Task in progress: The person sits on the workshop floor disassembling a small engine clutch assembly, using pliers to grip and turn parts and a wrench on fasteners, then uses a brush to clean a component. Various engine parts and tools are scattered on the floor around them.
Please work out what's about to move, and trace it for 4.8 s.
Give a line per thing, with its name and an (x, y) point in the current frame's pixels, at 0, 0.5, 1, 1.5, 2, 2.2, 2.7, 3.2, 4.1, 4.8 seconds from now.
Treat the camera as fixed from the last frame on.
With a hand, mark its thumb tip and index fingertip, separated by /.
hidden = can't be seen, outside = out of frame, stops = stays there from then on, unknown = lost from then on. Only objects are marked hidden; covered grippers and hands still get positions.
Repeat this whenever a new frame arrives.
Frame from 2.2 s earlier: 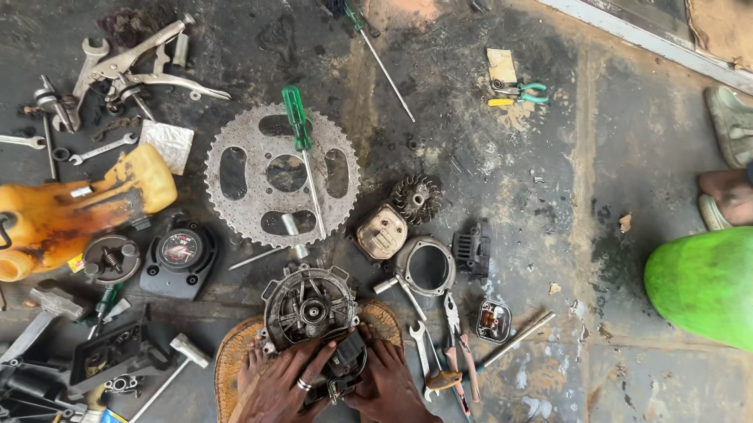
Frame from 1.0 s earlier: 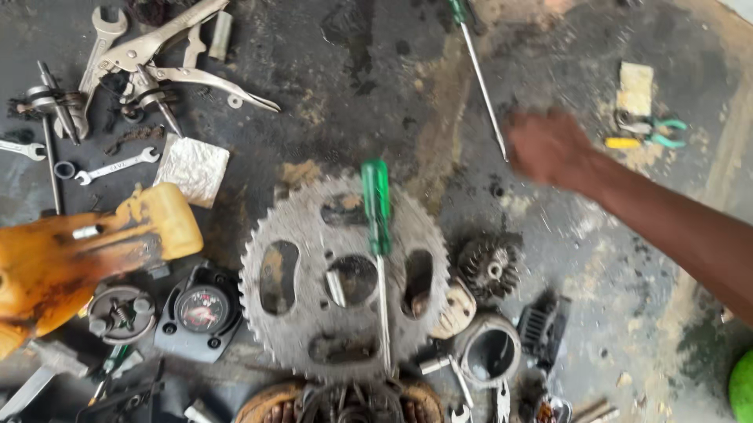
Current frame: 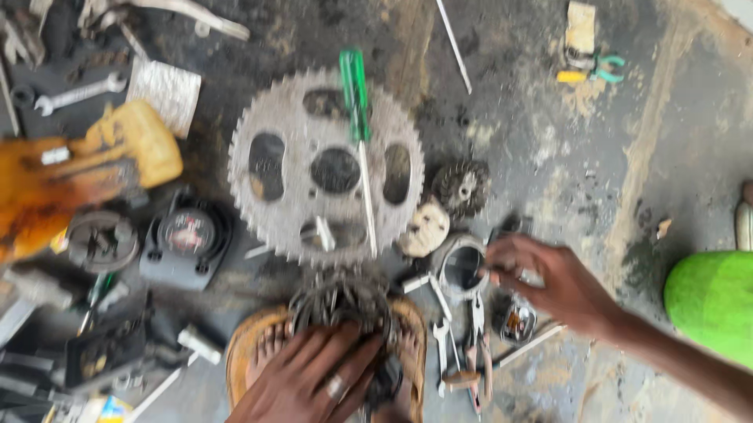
small grey engine block: (347, 329) (329, 365) (329, 365) (329, 365) (329, 365) (329, 365) (329, 365) (329, 365) (329, 365) (330, 381)
small dark rocker arm with pin: (485, 269) outside outside outside outside outside (335, 401) outside outside outside
left hand: (353, 390)/(361, 350) outside outside outside outside outside/(359, 414) outside/(337, 401) outside outside outside
right hand: (490, 278)/(480, 258) outside outside outside outside outside outside/(419, 405) outside/(403, 409) outside outside/(372, 395)

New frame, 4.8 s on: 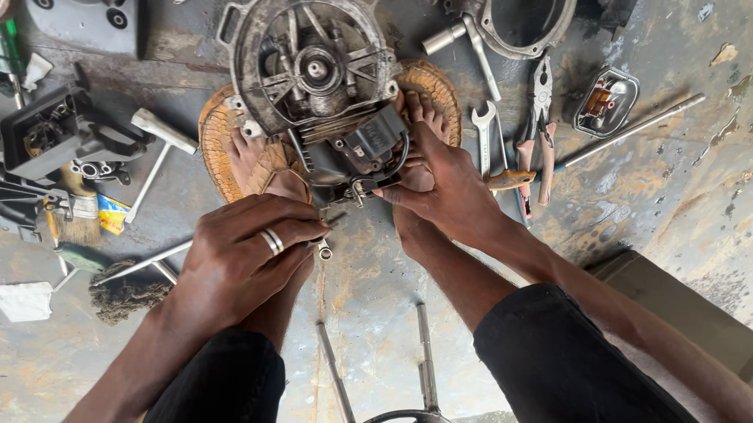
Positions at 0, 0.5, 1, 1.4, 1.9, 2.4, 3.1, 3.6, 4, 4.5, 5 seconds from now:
small grey engine block: (329, 103) (330, 75) (337, 62) (324, 77) (338, 78) (346, 80) (348, 85) (349, 88) (341, 90) (350, 101) (346, 98)
pink-handled pliers: (539, 127) (539, 127) (539, 127) (539, 127) (539, 127) (539, 127) (539, 127) (539, 127) (539, 127) (539, 127) (596, 152)
small dark rocker arm with pin: (328, 221) (311, 214) (311, 209) (320, 210) (331, 182) (376, 170) (385, 175) (389, 177) (389, 183) (378, 193) (380, 194)
left hand: (310, 254)/(321, 230) (291, 238)/(299, 210) (279, 235)/(291, 205) (319, 251)/(319, 217) (305, 220)/(324, 194) (334, 218)/(368, 168) (339, 207)/(370, 171) (339, 212)/(374, 168) (367, 210)/(372, 188) (356, 208)/(357, 188) (364, 208)/(361, 181)
right hand: (382, 194)/(398, 142) (380, 165)/(388, 111) (398, 142)/(421, 113) (403, 162)/(416, 151) (421, 149)/(426, 141) (429, 159)/(430, 150) (430, 161)/(434, 152) (432, 162)/(437, 151) (531, 115)/(535, 92) (564, 169)/(576, 152) (584, 170)/(589, 157)

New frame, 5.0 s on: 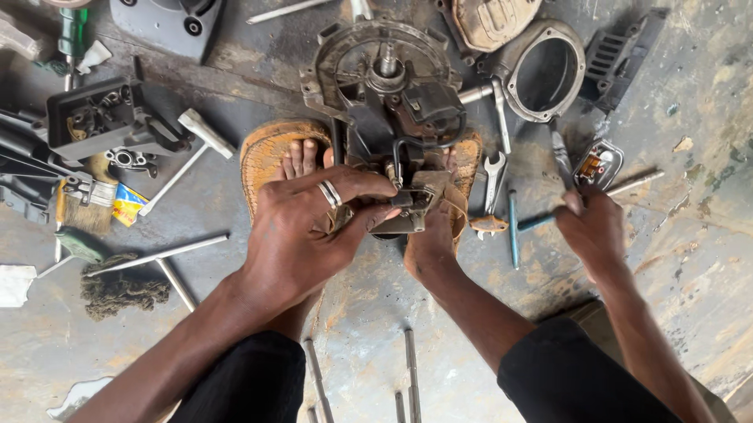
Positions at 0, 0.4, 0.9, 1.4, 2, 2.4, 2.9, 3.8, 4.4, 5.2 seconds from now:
small grey engine block: (394, 113) (390, 117) (387, 126) (392, 132) (395, 134) (394, 133) (394, 130) (395, 131) (391, 133) (390, 142)
pink-handled pliers: (573, 194) hidden (386, 262) (421, 294) (446, 323) hidden (435, 298) (407, 287) (417, 296) (417, 333)
small dark rocker arm with pin: (404, 200) (403, 201) (404, 209) (409, 214) (413, 216) (413, 218) hidden hidden hidden hidden
left hand: (386, 211)/(389, 186) (385, 212)/(378, 193) (384, 222)/(384, 200) (385, 225)/(388, 207) (390, 228)/(394, 204) (390, 228)/(392, 208) (387, 230)/(400, 216) (377, 241)/(395, 222) (369, 223)/(392, 218) (381, 225)/(391, 226)
right hand: (561, 209)/(565, 199) (553, 270)/(557, 231) (545, 281)/(542, 239) (541, 273)/(564, 229) (537, 277)/(567, 234) (540, 287)/(573, 241) (541, 281)/(577, 247) (541, 292)/(548, 247) (542, 309)/(550, 266) (550, 295)/(583, 261)

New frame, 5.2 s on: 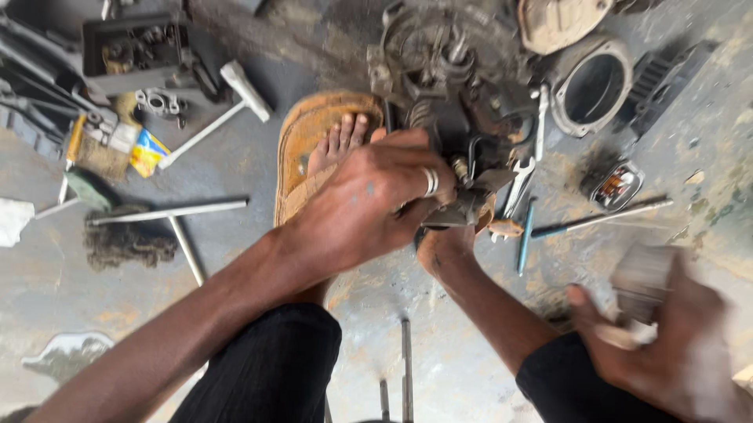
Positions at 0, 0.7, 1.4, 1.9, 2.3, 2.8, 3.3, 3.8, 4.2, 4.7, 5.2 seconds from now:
small grey engine block: (456, 110) (458, 109) (461, 108) (466, 105) (464, 106) (467, 103) (467, 102) (469, 100) (482, 80) (487, 95) (495, 91)
pink-handled pliers: (638, 294) (626, 287) (630, 282) (568, 257) (564, 244) (557, 269) (604, 273) (633, 207) (554, 193) (539, 191) (530, 192)
left hand: (428, 199)/(441, 201) (431, 205)/(443, 204) (436, 210)/(448, 203) (438, 210)/(455, 201) (443, 213)/(456, 204) (443, 209)/(459, 198) (445, 205)/(457, 195) (452, 208)/(478, 188) (478, 129)/(500, 117) (497, 109)/(509, 95) (506, 97)/(512, 88)
right hand: (577, 295)/(618, 266) (573, 295)/(619, 253) (580, 294)/(632, 263) (579, 297)/(612, 259) (569, 293)/(610, 263) (566, 309)/(588, 268) (577, 293)/(616, 248) (589, 250)/(632, 235) (539, 223)/(563, 202) (531, 222)/(547, 205) (516, 220)/(544, 201)

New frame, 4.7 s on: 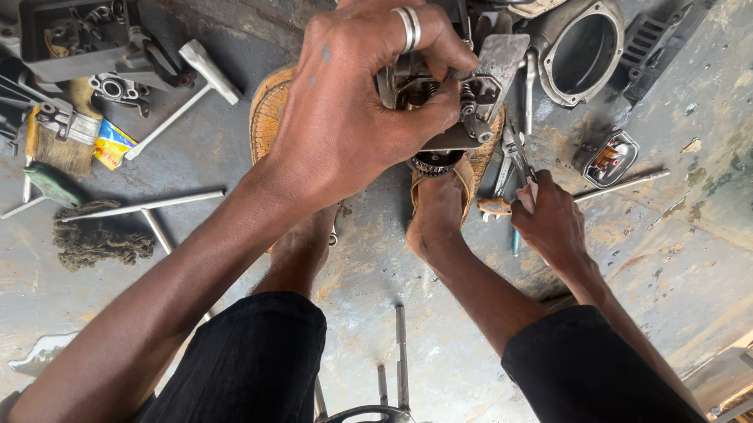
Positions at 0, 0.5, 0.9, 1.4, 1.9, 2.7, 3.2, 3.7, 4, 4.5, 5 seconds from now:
small grey engine block: (438, 71) (446, 65) (449, 62) (446, 53) (446, 54) (448, 46) (444, 63) (446, 59) (443, 56) (441, 59) (435, 26)
pink-handled pliers: (524, 170) (513, 172) (511, 166) (512, 162) (512, 163) (510, 163) (512, 160) (512, 161) (523, 170) (505, 215) (526, 205)
left hand: (450, 85)/(459, 69) (459, 71)/(462, 61) (464, 64)/(464, 58) (455, 64)/(467, 49) (416, 79)/(474, 56) (424, 78)/(442, 63) (451, 62)/(442, 23) (541, 42)/(524, 16) outside (495, 124)/outside unknown
right hand: (516, 202)/(532, 184) (501, 201)/(528, 180) (496, 200)/(527, 172) (496, 199)/(527, 167) (497, 198)/(527, 166) (495, 198)/(525, 174) (495, 197)/(525, 176) (495, 197)/(524, 176) (518, 197)/(518, 186) (509, 255)/(495, 216) (533, 247)/(508, 209)

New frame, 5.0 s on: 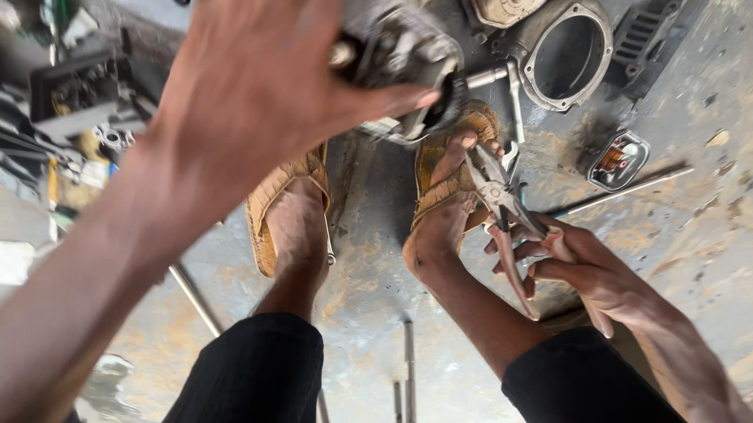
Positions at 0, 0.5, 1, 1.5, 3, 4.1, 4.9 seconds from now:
small grey engine block: (372, 72) (352, 36) (333, 37) (347, 31) hidden (288, 39) (302, 36)
pink-handled pliers: (515, 223) (483, 182) (457, 195) (466, 197) (433, 151) (459, 162) (457, 197)
right hand: (525, 267)/(498, 228) (497, 242)/(475, 193) (472, 250)/(451, 202) (488, 241)/(468, 187) (441, 204)/(427, 136) (470, 195)/(457, 156) (459, 224)/(447, 204)

